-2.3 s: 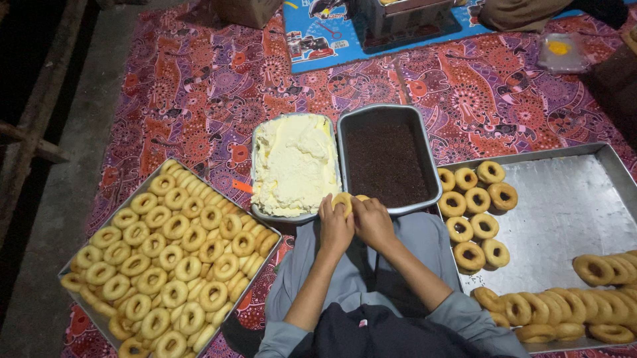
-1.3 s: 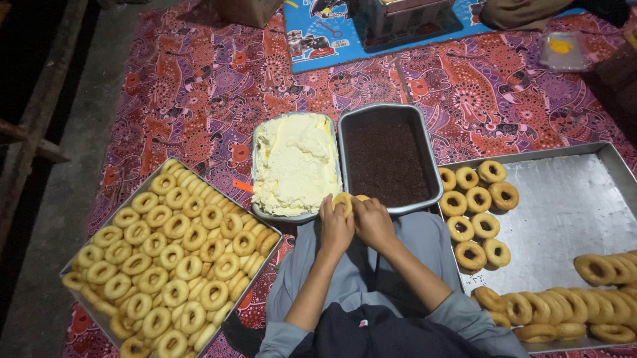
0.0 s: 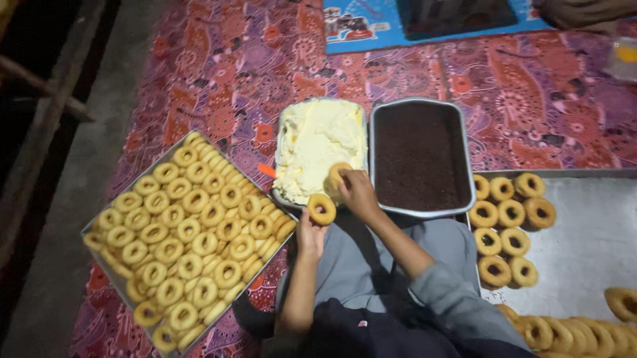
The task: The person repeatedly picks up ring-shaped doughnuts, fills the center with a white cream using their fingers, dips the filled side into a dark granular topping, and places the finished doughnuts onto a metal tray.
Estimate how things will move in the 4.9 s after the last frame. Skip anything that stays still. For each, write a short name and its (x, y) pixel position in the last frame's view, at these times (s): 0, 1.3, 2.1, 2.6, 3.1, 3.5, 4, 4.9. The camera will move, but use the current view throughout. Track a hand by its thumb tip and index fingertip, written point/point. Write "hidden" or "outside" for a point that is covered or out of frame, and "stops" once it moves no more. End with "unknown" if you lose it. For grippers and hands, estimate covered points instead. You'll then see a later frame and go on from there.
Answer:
golden ring doughnut: (339, 175) (301, 184) (425, 168) (440, 159) (473, 161) (568, 187) (560, 195) (560, 195)
golden ring doughnut: (320, 209) (305, 209) (391, 187) (407, 161) (460, 174) (559, 198) hidden hidden
left hand: (303, 209)/(315, 204) (291, 214)/(297, 203) (383, 185)/(388, 185) (399, 160)/(402, 166) (429, 178)/(430, 178) (420, 179)/(413, 165) (432, 179)/(427, 166) (290, 212)/(299, 208)
right hand: (340, 184)/(343, 171) (309, 193)/(306, 183) (416, 181)/(419, 175) (443, 166)/(442, 159) (470, 178)/(483, 165) (568, 191)/(578, 191) outside (309, 221)/(306, 211)

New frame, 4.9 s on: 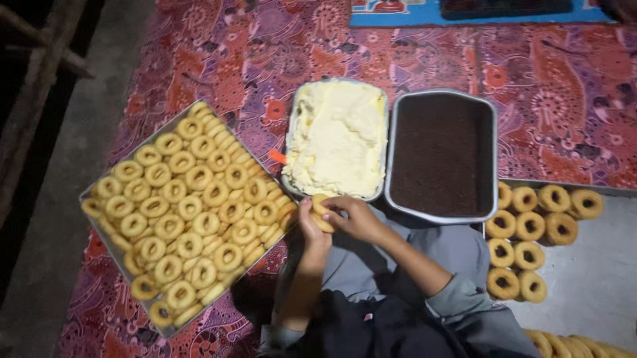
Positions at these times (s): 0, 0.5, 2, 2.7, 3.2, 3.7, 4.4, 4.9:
golden ring doughnut: (324, 210) (329, 166) (447, 169) (451, 152) (560, 223) (553, 258) (543, 258) (543, 258)
golden ring doughnut: (320, 219) (305, 207) (398, 182) (426, 167) (545, 231) hidden hidden hidden
left hand: (306, 199)/(315, 195) (286, 196)/(304, 189) (392, 181)/(394, 183) (421, 161)/(431, 157) (436, 182)/(430, 170) (442, 188)/(438, 175) (418, 209)/(414, 195) (421, 224)/(420, 212)
right hand: (328, 216)/(326, 205) (327, 179)/(328, 170) (438, 174)/(441, 171) (457, 166)/(464, 155) (548, 234)/(562, 229) (556, 257)/(568, 261) (626, 295)/(633, 294) (616, 271)/(633, 267)

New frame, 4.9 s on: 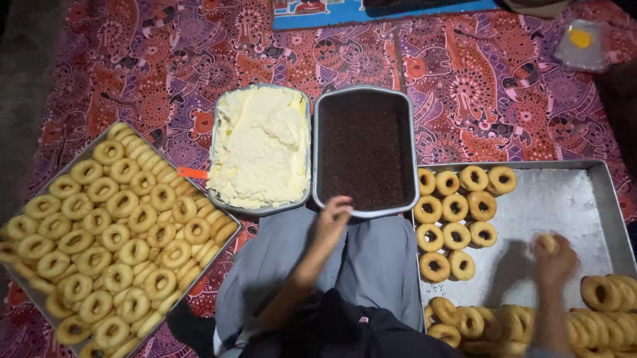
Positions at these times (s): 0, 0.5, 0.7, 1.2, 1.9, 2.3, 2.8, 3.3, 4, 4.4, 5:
golden ring doughnut: (546, 243) (275, 206) (242, 202) (213, 204) (217, 199) (235, 194) (368, 162) (374, 160) (440, 202) (489, 257) (477, 258)
golden ring doughnut: hidden (270, 218) (235, 209) (230, 213) (231, 212) (245, 208) (333, 171) (349, 152) (435, 209) hidden hidden
left hand: (352, 211)/(351, 199) (257, 205)/(276, 193) (235, 214)/(229, 197) (210, 209)/(227, 196) (213, 210)/(230, 198) (229, 204)/(244, 194) (325, 167)/(331, 166) (338, 150)/(346, 149) (359, 183)/(360, 170) (362, 186)/(361, 176) (358, 169)/(355, 162)
right hand: (530, 230)/(543, 224) (281, 201)/(281, 190) (247, 202)/(247, 200) (225, 210)/(220, 199) (234, 207)/(223, 196) (249, 210)/(241, 199) (358, 166)/(361, 162) (378, 164)/(378, 151) (442, 211)/(447, 205) (493, 254)/(494, 253) (594, 272)/(627, 275)

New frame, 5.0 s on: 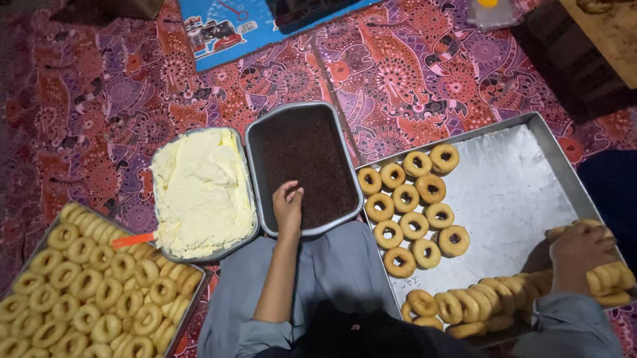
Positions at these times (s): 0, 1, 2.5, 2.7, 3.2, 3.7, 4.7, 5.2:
golden ring doughnut: hidden (210, 276) (185, 252) (212, 233) (302, 195) (275, 181) (458, 150) (453, 150)
golden ring doughnut: hidden (204, 283) (191, 265) (223, 249) (277, 172) (290, 191) hidden hidden
left hand: (300, 191)/(296, 184) (191, 274)/(191, 260) (172, 277)/(188, 253) (208, 256)/(221, 238) (278, 180)/(276, 176) (276, 191)/(288, 182) (274, 195)/(266, 183) (276, 196)/(269, 185)
right hand: (562, 225)/(594, 220) (212, 276)/(210, 268) (193, 273)/(181, 265) (217, 251)/(210, 240) (306, 200)/(304, 191) (286, 195)/(279, 184) (461, 147)/(470, 148) unknown

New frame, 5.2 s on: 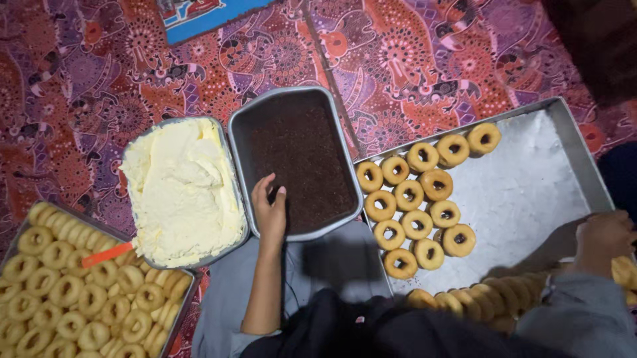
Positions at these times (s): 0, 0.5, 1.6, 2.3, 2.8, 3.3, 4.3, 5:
golden ring doughnut: hidden (509, 275) (291, 288) (177, 290) (163, 243) (165, 227) (299, 187) (263, 180)
golden ring doughnut: hidden (503, 283) (287, 317) (168, 286) (175, 267) (181, 263) (264, 209) (277, 181)
left hand: (283, 190)/(274, 177) (279, 204)/(272, 191) (264, 290)/(277, 270) (143, 291)/(161, 266) (155, 280)/(167, 258) (164, 275)/(176, 254) (252, 209)/(265, 207) (271, 184)/(277, 171)

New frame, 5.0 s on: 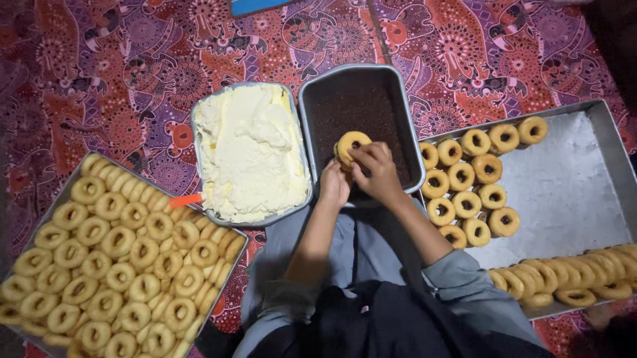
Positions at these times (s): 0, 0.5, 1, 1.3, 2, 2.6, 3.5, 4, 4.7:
golden ring doughnut: (353, 147) (479, 147) (513, 167) (509, 163) stops
golden ring doughnut: (345, 157) (474, 155) hidden hidden hidden hidden hidden hidden hidden
golden ring doughnut: hidden hidden hidden hidden (460, 287) (351, 249) (244, 195) (230, 221) (268, 214)
golden ring doughnut: hidden hidden hidden hidden hidden (340, 262) (239, 235) (242, 231) (274, 221)
left hand: (340, 159)/(346, 148) (368, 166)/(358, 152) (340, 179)/(331, 165) (334, 193)/(325, 178) (339, 234)/(330, 216) (326, 235)/(334, 225) (215, 240)/(233, 224) (219, 238)/(235, 218) (257, 219)/(271, 204)
right hand: (359, 164)/(359, 150) (479, 155)/(483, 155) (509, 161)/(530, 164) (461, 260)/(476, 255) (450, 303)/(444, 283) (347, 268)/(348, 242) (247, 213)/(242, 207) (241, 227)/(234, 217) (282, 226)/(276, 218)

